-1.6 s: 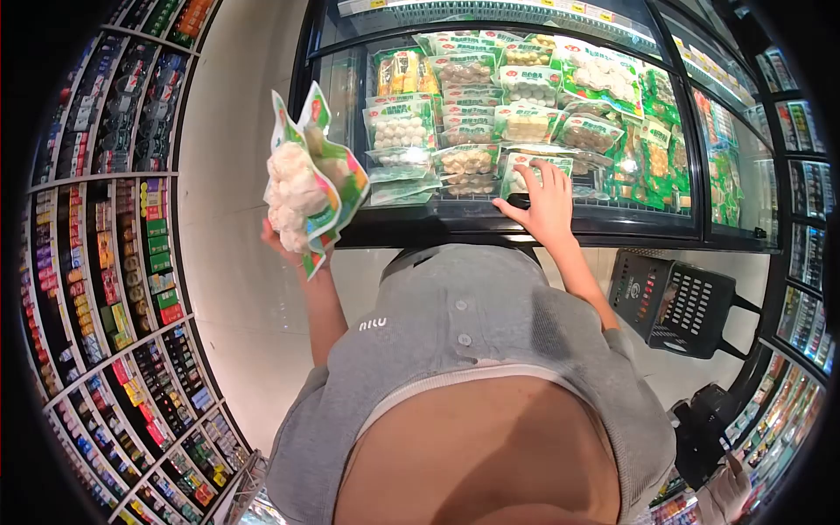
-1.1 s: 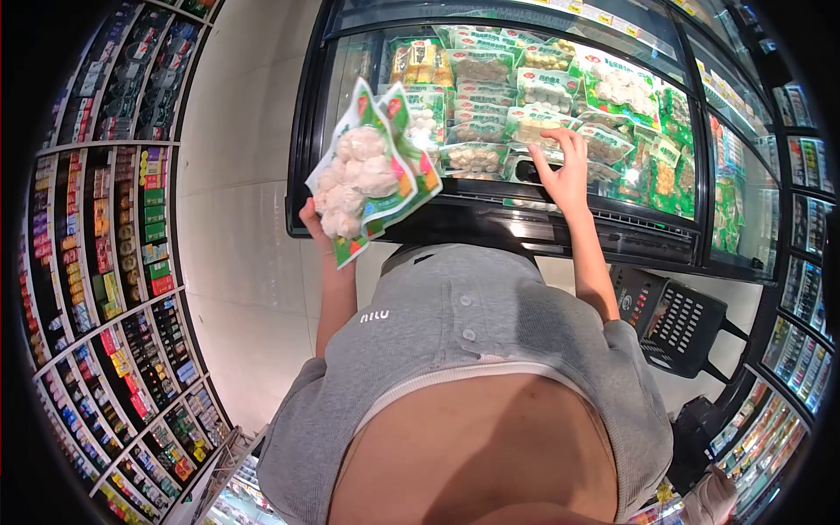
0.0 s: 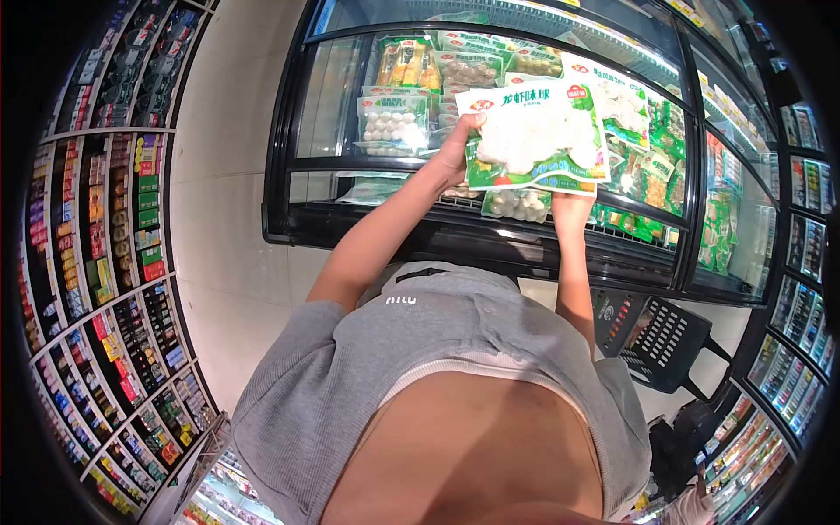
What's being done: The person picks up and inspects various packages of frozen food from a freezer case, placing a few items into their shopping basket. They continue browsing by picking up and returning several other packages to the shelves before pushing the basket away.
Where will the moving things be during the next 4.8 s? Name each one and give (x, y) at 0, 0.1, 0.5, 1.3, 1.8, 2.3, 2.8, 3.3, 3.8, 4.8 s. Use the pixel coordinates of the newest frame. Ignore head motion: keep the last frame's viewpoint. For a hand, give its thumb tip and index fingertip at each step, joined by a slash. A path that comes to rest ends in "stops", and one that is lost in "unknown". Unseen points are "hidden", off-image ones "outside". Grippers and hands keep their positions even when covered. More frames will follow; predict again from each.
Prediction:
bunch of lobster ball packs: (535, 134) (538, 122) (509, 126) (506, 195) (470, 172) (451, 173) (456, 180) (462, 178) (453, 152) (459, 175)
left hand: (484, 116)/(510, 118) (490, 101)/(511, 103) (454, 111)/(468, 113) (457, 219)/(459, 171) (437, 177)/(437, 143) (422, 152)/(426, 144) (441, 174)/(441, 157) (441, 164)/(440, 155) (455, 170)/(457, 159) (436, 157)/(436, 156)
right hand: (556, 175)/(564, 161) (558, 152)/(564, 142) (597, 133)/(564, 130) (523, 229)/(537, 189) (485, 190)/(490, 174) (462, 184)/(483, 178) (462, 184)/(481, 174) (486, 171)/(488, 167) (454, 166)/(463, 148) (486, 182)/(484, 179)

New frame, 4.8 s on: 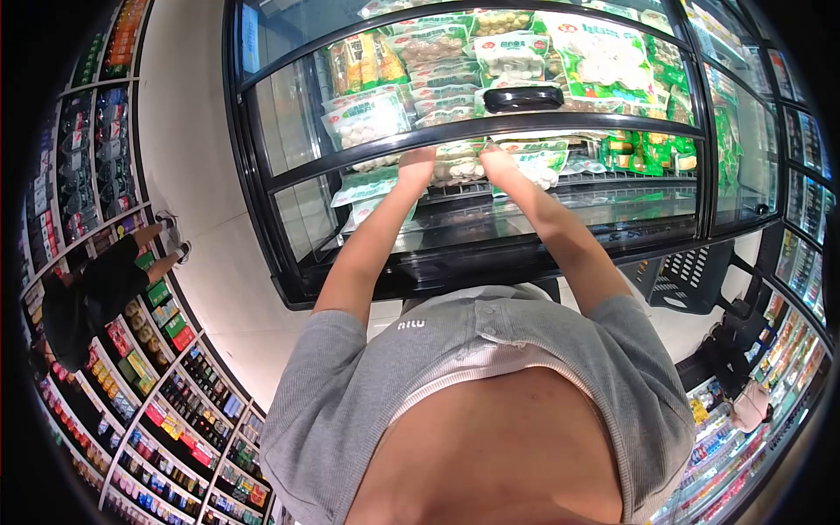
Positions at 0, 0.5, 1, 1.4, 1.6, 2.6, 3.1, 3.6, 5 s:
green and white beef ball pack: (602, 59) (602, 59) (602, 59) (602, 59) (602, 59) (683, 166) (681, 179) (662, 181) (640, 165)
left hand: (428, 155)/(427, 154) (447, 159)/(443, 142) (481, 180)/(469, 167) (574, 79)/(548, 68) (575, 60)/(527, 46) (641, 151)/(634, 144) (655, 187)/(643, 173) (635, 193)/(626, 179) (622, 193)/(618, 183)
right hand: (488, 166)/(485, 163) (482, 157)/(482, 148) (490, 192)/(485, 176) (683, 129)/(675, 124) (686, 129)/(679, 125) (715, 158)/(712, 133) (701, 167)/(701, 160) (678, 173)/(675, 167) (595, 135)/(594, 110)

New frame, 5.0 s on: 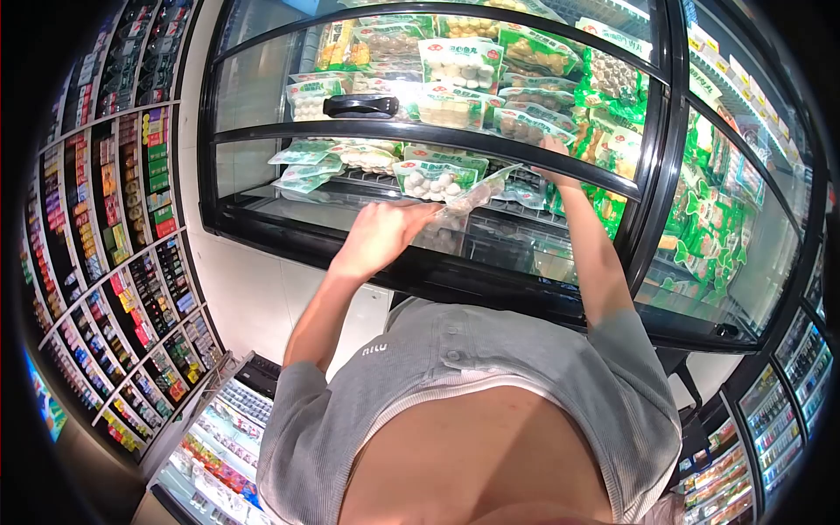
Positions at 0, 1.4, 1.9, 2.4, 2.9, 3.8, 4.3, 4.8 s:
green and white beef ball pack: (472, 197) (503, 214) (466, 200) (454, 216) (454, 212) (440, 227) (330, 231) (308, 226)
tan meatball pack: (522, 194) (522, 194) (522, 194) (503, 185) (511, 182) (510, 219) (382, 222) (277, 177)
left hand: (428, 221)/(436, 209) (456, 230)/(475, 219) (425, 220)/(442, 209) (415, 232)/(430, 219) (415, 230)/(428, 217) (410, 233)/(419, 224) (306, 242)/(312, 231) (307, 237)/(303, 228)
right hand: (528, 165)/(538, 139) (544, 134)/(553, 129) (517, 198)/(518, 190) (510, 203)/(511, 196) (528, 172)/(530, 173) (536, 170)/(540, 172) (461, 160)/(465, 151) (344, 109)/(348, 102)

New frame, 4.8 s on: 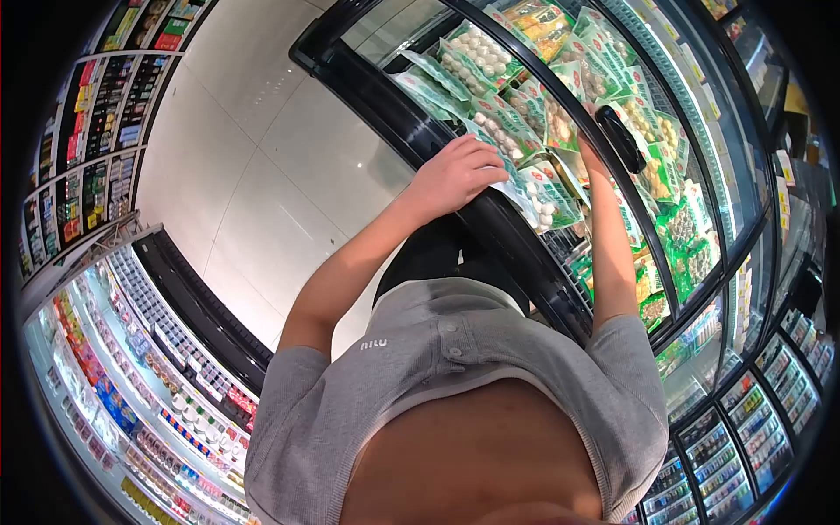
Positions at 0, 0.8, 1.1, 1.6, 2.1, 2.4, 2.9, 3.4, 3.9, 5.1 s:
green and white beef ball pack: (505, 177) (507, 169) (514, 172) (517, 103) (549, 79) (567, 85) (595, 81) stops
tan meatball pack: (558, 121) (535, 105) (534, 106) hidden hidden hidden hidden hidden hidden hidden
left hand: (488, 184)/(504, 176) (485, 183)/(506, 173) (483, 183)/(510, 171) (472, 90)/(491, 86) (509, 68)/(519, 68) (515, 74)/(527, 75) (579, 55)/(583, 52) (579, 48)/(574, 49) (557, 79)/(569, 54) (547, 213)/(549, 206)
right hand: (584, 112)/(585, 107) (539, 125)/(536, 116) (541, 124)/(537, 117) (537, 130)/(537, 117) (546, 164)/(552, 149) (565, 190)/(565, 181) (594, 241)/(597, 234) (683, 249)/(687, 245) (652, 186)/(654, 188) (613, 352)/(616, 343)

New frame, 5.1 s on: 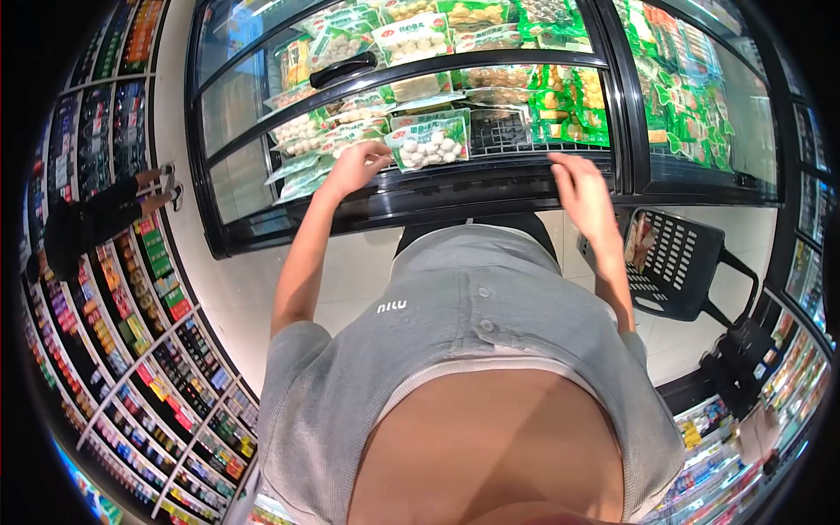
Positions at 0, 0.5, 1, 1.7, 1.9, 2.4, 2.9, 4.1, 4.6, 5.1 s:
white fish ball pack: (429, 142) (430, 141) (440, 147) (441, 148) (439, 149) (486, 135) (510, 138) (500, 137) (494, 130) (492, 130)
left hand: (387, 159)/(387, 152) (399, 140)/(399, 126) (411, 137)/(411, 134) (408, 138)/(414, 133) (407, 139)/(410, 138) (454, 126)/(457, 126) (482, 116)/(480, 116) (423, 133)/(428, 123) (439, 128)/(442, 126) (464, 126)/(466, 125)
right hand: (559, 166)/(557, 157) (518, 145)/(518, 135) (469, 122)/(469, 120) (469, 129)/(466, 125) (468, 127)/(468, 124) (513, 115)/(514, 105) (535, 114)/(535, 109) (518, 112)/(520, 102) (515, 142)/(513, 136) (517, 139)/(516, 134)

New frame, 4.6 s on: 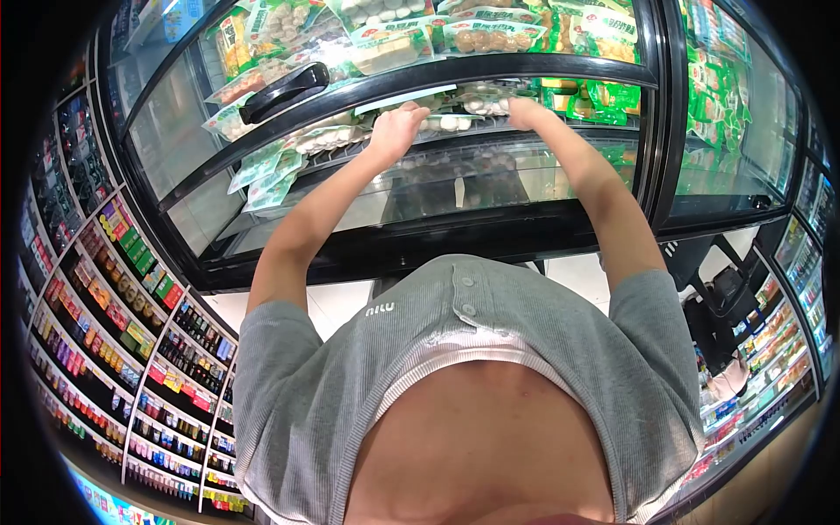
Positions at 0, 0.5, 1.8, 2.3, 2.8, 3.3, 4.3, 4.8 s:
white fish ball pack: (487, 102) (485, 106) (444, 115) (444, 115) (444, 115) hidden hidden hidden
left hand: (421, 119)/(425, 114) (451, 108)/(453, 105) (353, 191)/(352, 174) (315, 156)/(312, 148) (323, 90)/(319, 86) (325, 90)/(323, 90) (312, 93)/(311, 90) (315, 87)/(317, 89)
right hand: (513, 121)/(510, 110) (514, 115)/(512, 106) (430, 92)/(416, 78) (433, 156)/(412, 148) (429, 93)/(419, 77) (404, 47)/(397, 44) (406, 86)/(390, 57) (405, 114)/(391, 90)

